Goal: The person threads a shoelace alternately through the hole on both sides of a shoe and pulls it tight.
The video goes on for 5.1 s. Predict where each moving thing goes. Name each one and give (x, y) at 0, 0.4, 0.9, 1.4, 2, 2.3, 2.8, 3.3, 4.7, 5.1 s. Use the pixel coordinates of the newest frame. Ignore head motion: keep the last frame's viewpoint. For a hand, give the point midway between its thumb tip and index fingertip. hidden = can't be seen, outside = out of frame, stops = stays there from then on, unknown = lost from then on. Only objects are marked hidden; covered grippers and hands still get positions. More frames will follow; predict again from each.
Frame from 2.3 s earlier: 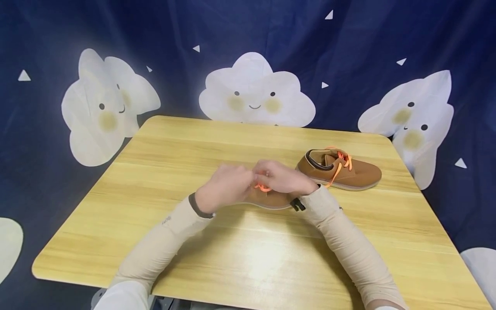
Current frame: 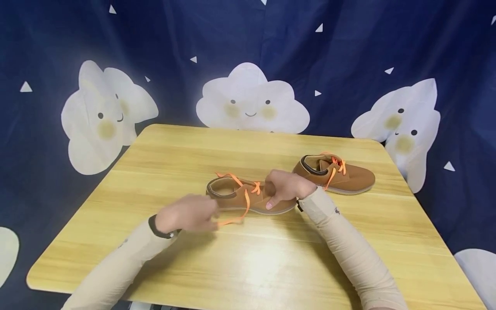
left hand: (214, 227) (250, 212) (238, 207) (229, 169) (218, 173) (214, 163) (230, 157) (238, 159) (245, 181) (245, 180)
right hand: (265, 201) (264, 197) (265, 199) (265, 199) (264, 196) (264, 196) (235, 169) (255, 146) (253, 186) (251, 187)

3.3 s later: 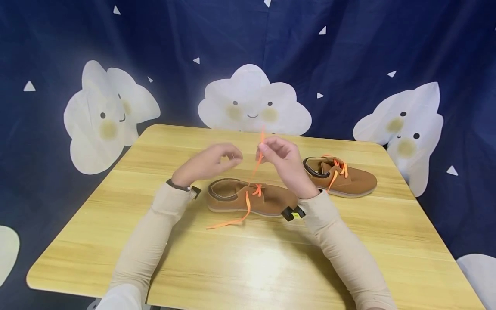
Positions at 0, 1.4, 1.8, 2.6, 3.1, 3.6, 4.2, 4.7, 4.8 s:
left hand: (240, 160) (246, 182) (247, 181) (248, 182) (249, 181) (246, 181) (250, 169) (231, 141) (226, 136)
right hand: (258, 148) (255, 188) (253, 188) (251, 189) (251, 189) (254, 189) (265, 196) (267, 205) (267, 205)

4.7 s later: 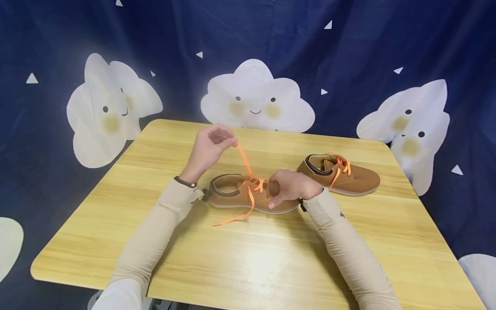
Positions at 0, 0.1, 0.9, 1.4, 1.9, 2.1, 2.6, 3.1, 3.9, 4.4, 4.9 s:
left hand: (233, 138) (229, 132) (234, 162) (246, 174) (242, 171) (243, 171) (250, 185) (250, 182) (250, 177) (249, 170) (248, 168)

